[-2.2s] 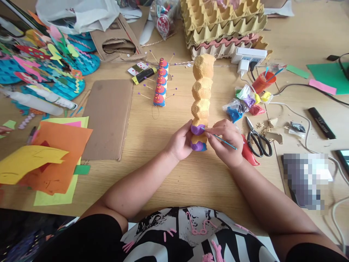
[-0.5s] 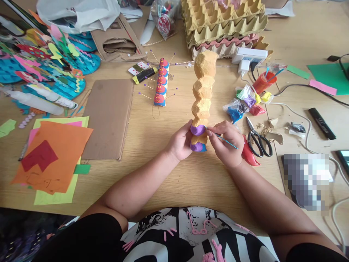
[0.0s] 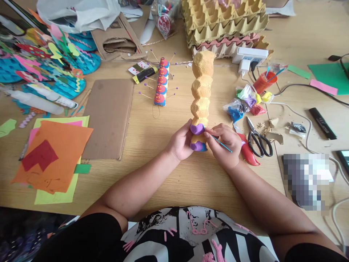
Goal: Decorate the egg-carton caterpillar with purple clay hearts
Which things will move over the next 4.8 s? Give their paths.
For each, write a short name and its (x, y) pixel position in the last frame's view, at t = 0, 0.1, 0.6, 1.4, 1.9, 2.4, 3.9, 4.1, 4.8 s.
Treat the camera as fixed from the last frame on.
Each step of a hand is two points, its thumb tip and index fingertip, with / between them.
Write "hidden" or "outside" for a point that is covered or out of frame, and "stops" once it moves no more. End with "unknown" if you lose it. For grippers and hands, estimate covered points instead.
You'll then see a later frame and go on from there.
right hand: (204, 132)/(204, 134) (204, 133)/(202, 134) (210, 129)/(208, 131) (209, 130)/(208, 132) (208, 132)/(207, 134) (206, 134)/(203, 132) (206, 133)/(204, 132) stops

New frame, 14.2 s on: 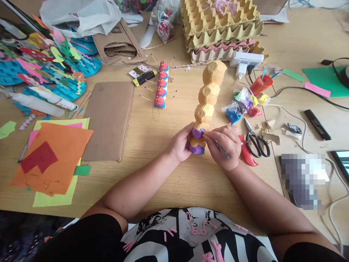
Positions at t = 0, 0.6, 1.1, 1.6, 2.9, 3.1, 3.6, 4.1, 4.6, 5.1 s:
thin blue sculpting tool: (217, 146) (220, 144) (221, 145) (226, 130) hidden hidden hidden hidden hidden hidden
left hand: (195, 118)/(201, 126) (196, 118)/(202, 125) (197, 118)/(203, 125) (193, 115)/(200, 124) (199, 120)/(197, 132) (198, 120)/(197, 131) (197, 119)/(201, 128) (208, 130)/(203, 132) stops
right hand: (205, 134)/(203, 134) (207, 133)/(205, 133) (207, 134)/(206, 135) (215, 120)/(212, 126) (205, 130)/(203, 133) (205, 129)/(203, 134) (209, 127)/(202, 131) (210, 127)/(204, 130) (209, 128)/(206, 134) (207, 129)/(204, 134)

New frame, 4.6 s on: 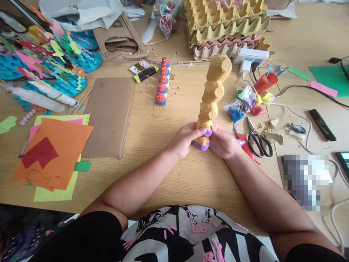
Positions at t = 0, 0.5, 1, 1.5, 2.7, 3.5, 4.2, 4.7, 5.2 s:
yellow egg-carton caterpillar with purple clay: (210, 105) (209, 105) (209, 106) (208, 106) (207, 110) (204, 116) stops
left hand: (208, 126)/(204, 131) (208, 127)/(203, 132) (208, 125)/(203, 131) (207, 126)/(203, 131) (201, 120)/(206, 125) (207, 124)/(205, 128) (205, 123)/(205, 124) stops
right hand: (211, 126)/(208, 132) (209, 127)/(206, 132) (209, 126)/(206, 130) (209, 126)/(204, 131) (213, 122)/(205, 126) (216, 119)/(206, 125) (211, 126)/(209, 132) stops

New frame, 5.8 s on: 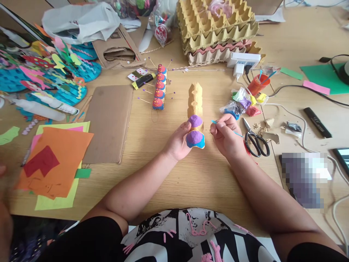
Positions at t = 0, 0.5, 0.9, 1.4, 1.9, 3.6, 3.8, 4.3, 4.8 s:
thin blue sculpting tool: (227, 129) (218, 129) stops
right hand: (215, 121)/(219, 124) (207, 127)/(210, 131) (206, 127)/(209, 132) (205, 128)/(210, 132) (206, 129)/(213, 133) (208, 126)/(215, 132) (208, 127)/(214, 132) stops

